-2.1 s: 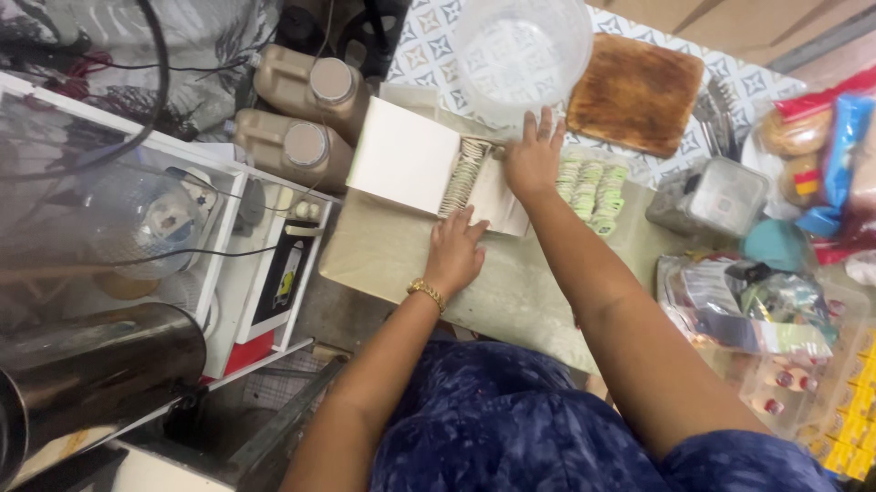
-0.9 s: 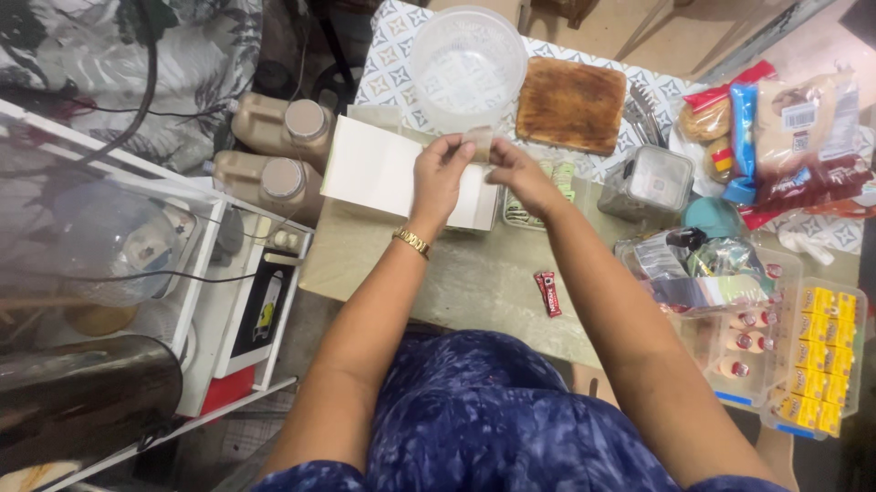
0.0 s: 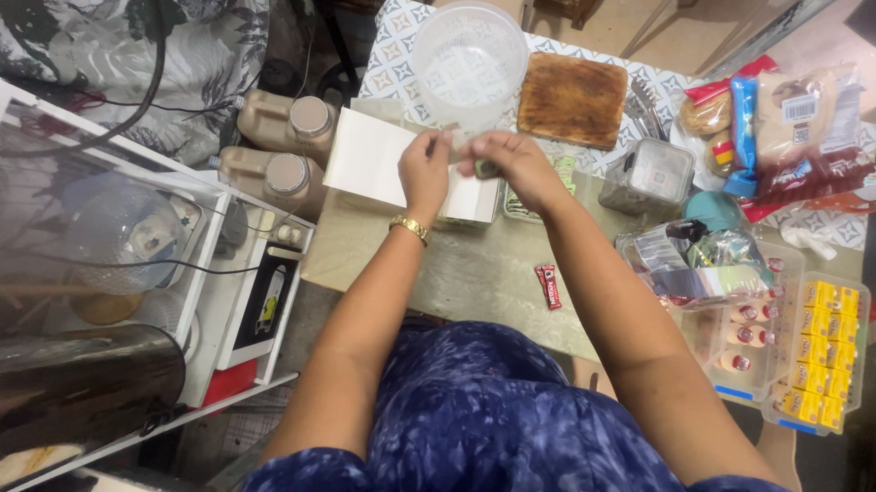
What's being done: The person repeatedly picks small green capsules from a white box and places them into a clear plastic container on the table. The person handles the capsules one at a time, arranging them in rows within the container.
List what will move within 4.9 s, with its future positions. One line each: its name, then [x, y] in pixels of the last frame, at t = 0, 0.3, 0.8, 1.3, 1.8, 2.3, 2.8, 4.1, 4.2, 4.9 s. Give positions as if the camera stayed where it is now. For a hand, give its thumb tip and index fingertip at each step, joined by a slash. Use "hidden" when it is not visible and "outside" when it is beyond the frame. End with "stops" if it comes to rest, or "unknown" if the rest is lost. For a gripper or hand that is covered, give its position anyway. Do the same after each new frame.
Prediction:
tea bag with green tag: [457, 142] [458, 137] [458, 138] [472, 161] [469, 159] [494, 156] [533, 175] hidden hidden hidden
left hand: [448, 135]/[446, 138] [444, 127]/[449, 129] [446, 122]/[456, 124] [469, 146]/[470, 149] [464, 142]/[465, 148] [484, 141]/[490, 143] [533, 184]/[532, 178] [538, 208]/[540, 206] stops
right hand: [479, 145]/[467, 154] [466, 190]/[458, 199] [479, 183]/[468, 181] [495, 144]/[490, 132] [478, 153]/[480, 143] [515, 139]/[516, 120] [548, 168]/[551, 165] [557, 226]/[554, 223] stops

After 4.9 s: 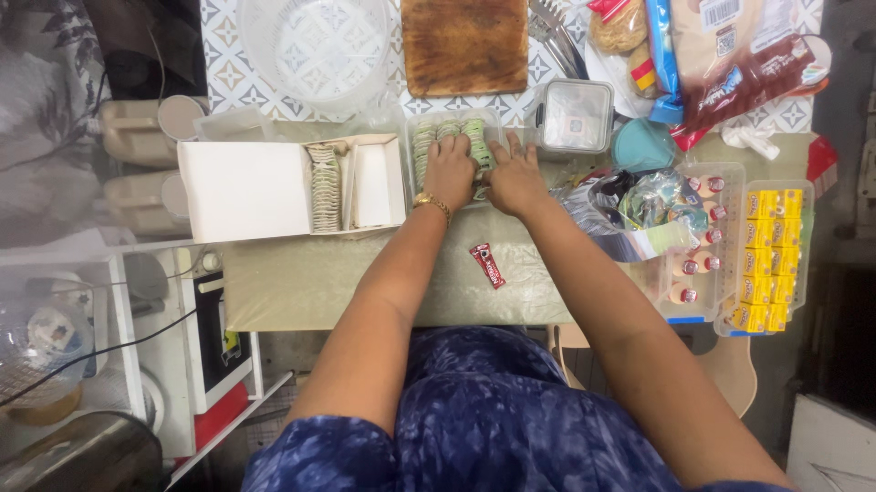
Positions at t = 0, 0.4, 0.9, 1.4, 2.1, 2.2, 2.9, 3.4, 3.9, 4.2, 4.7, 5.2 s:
tea bag with green tag: hidden hidden hidden hidden hidden hidden hidden [369, 206] [470, 188] [496, 180] [460, 134] [441, 140]
left hand: [469, 180]/[471, 172] [476, 180]/[473, 170] [463, 175]/[459, 165] [341, 204]/[341, 194] [318, 253]/[320, 236] [320, 253]/[323, 239] [334, 255]/[337, 242] [360, 232]/[341, 202] [472, 200]/[468, 190] [485, 191]/[484, 182] [452, 163]/[458, 153] [426, 166]/[432, 156]
right hand: [490, 192]/[483, 184] [488, 179]/[493, 170] [491, 174]/[493, 169] [383, 182]/[383, 175] [342, 225]/[337, 224] [346, 224]/[342, 226] [352, 230]/[351, 227] [380, 200]/[381, 192] [483, 189]/[486, 179] [504, 183]/[511, 178] [458, 196]/[453, 188] [438, 151]/[433, 152]

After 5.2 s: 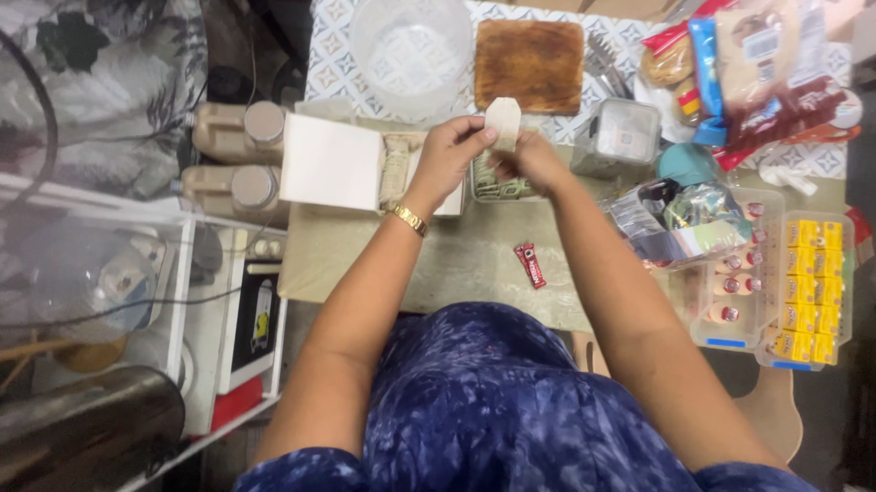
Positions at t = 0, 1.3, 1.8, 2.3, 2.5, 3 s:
tea bag with green tag: [502, 123] [460, 132] [505, 186] hidden hidden hidden
left hand: [491, 133]/[496, 129] [453, 144]/[457, 138] [497, 185]/[499, 171] [520, 213]/[522, 214] [522, 218]/[519, 216] [517, 210]/[516, 208]
right hand: [496, 140]/[490, 143] [483, 120]/[488, 94] [536, 164]/[539, 157] [563, 183]/[561, 180] [564, 184]/[561, 181] [552, 196]/[547, 194]

